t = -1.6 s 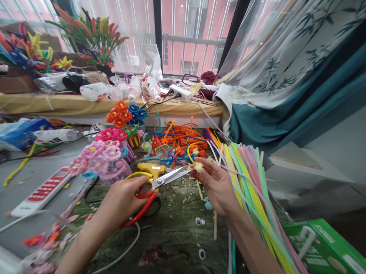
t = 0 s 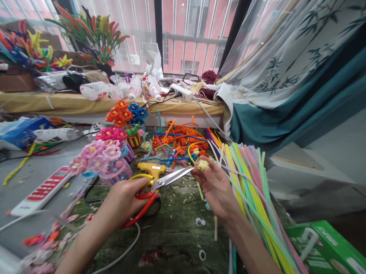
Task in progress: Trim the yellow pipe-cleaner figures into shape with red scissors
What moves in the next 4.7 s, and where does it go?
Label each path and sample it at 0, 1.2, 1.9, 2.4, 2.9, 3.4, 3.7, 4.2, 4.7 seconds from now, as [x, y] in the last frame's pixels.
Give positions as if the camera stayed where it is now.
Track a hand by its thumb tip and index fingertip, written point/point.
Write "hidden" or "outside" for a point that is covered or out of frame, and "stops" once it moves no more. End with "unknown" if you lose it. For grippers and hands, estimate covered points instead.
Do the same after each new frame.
red and yellow scissors: [160, 183] [162, 183] [162, 184] [162, 184] [146, 174] [155, 176] [157, 175] [159, 176] [163, 182]
left hand: [157, 193]/[145, 198] [156, 196]/[149, 192] [157, 195]/[147, 197] [156, 195]/[145, 198] [153, 185]/[148, 188] [158, 197]/[154, 192] [157, 200]/[150, 192] [157, 201]/[154, 184] [159, 191]/[153, 180]

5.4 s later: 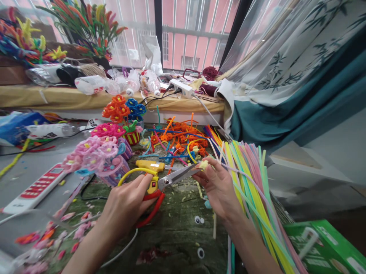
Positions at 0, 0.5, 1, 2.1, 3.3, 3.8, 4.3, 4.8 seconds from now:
left hand: [155, 189]/[153, 184] [154, 190]/[152, 183] [152, 187]/[149, 187] [162, 196]/[152, 196] [160, 195]/[147, 197] stops

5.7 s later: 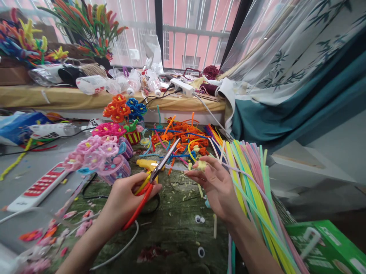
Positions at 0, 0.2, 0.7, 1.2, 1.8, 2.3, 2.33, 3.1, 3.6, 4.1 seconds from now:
red and yellow scissors: [153, 176] [154, 180] [154, 178] [171, 178] [168, 171] [171, 183] stops
yellow pipe-cleaner figure: [201, 165] [192, 171] [186, 175] [198, 170] [220, 158] [229, 156] stops
left hand: [161, 189]/[154, 192] [167, 190]/[163, 193] [168, 186]/[164, 194] [181, 187]/[175, 192] [168, 191]/[162, 181] [161, 191]/[154, 199] [162, 192]/[155, 200] [158, 193]/[154, 200] [165, 193]/[153, 202] [166, 194]/[154, 202]
right hand: [205, 166]/[202, 161] [196, 171]/[193, 167] [187, 182]/[185, 167] [184, 179]/[183, 180] [206, 165]/[205, 166] [214, 162]/[214, 162] stops

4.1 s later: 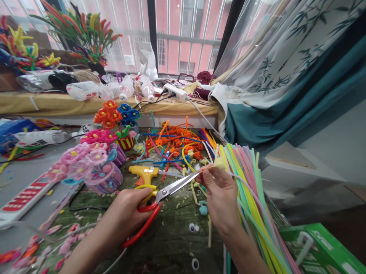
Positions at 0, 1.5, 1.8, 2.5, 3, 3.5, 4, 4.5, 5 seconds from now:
red and yellow scissors: [164, 193] [163, 192] [159, 183] [160, 186] [162, 189] stops
yellow pipe-cleaner figure: [220, 163] [219, 164] [217, 163] [216, 165] [214, 166] stops
left hand: [159, 203]/[146, 212] [159, 201]/[146, 213] [159, 198]/[147, 202] [157, 198]/[147, 196] [159, 202]/[145, 204] [156, 200]/[145, 203] [156, 201]/[145, 204] [158, 202]/[144, 206] [155, 201]/[143, 206]

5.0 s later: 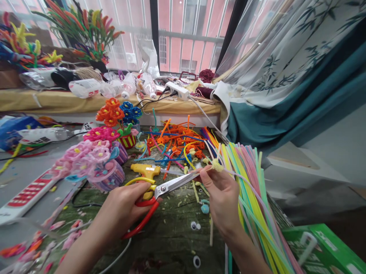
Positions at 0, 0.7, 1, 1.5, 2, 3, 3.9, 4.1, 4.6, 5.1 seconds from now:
red and yellow scissors: [162, 189] [162, 188] [163, 188] [161, 185] [163, 187] [164, 188] [164, 189] [164, 189] [157, 182] [162, 183]
left hand: [157, 199]/[145, 204] [157, 198]/[145, 204] [157, 202]/[147, 200] [161, 200]/[148, 197] [161, 201]/[146, 202] [162, 202]/[146, 205] [162, 201]/[148, 204] [160, 202]/[146, 204] [159, 195]/[147, 199] [160, 198]/[150, 195]
right hand: [201, 172]/[202, 172] [205, 168]/[201, 169] [205, 168]/[203, 168] [206, 167]/[203, 169] stops

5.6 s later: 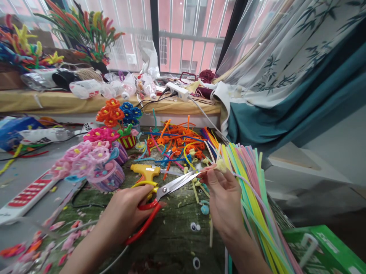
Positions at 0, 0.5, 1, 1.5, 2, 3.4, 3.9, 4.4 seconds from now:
red and yellow scissors: [164, 190] [164, 192] [164, 193] [164, 193] [165, 194] [158, 182] [160, 183] [165, 189]
left hand: [162, 202]/[146, 208] [162, 205]/[146, 209] [162, 207]/[145, 210] [163, 208]/[146, 212] [162, 208]/[146, 212] [155, 199]/[149, 198] [159, 196]/[148, 193] [155, 200]/[150, 198]

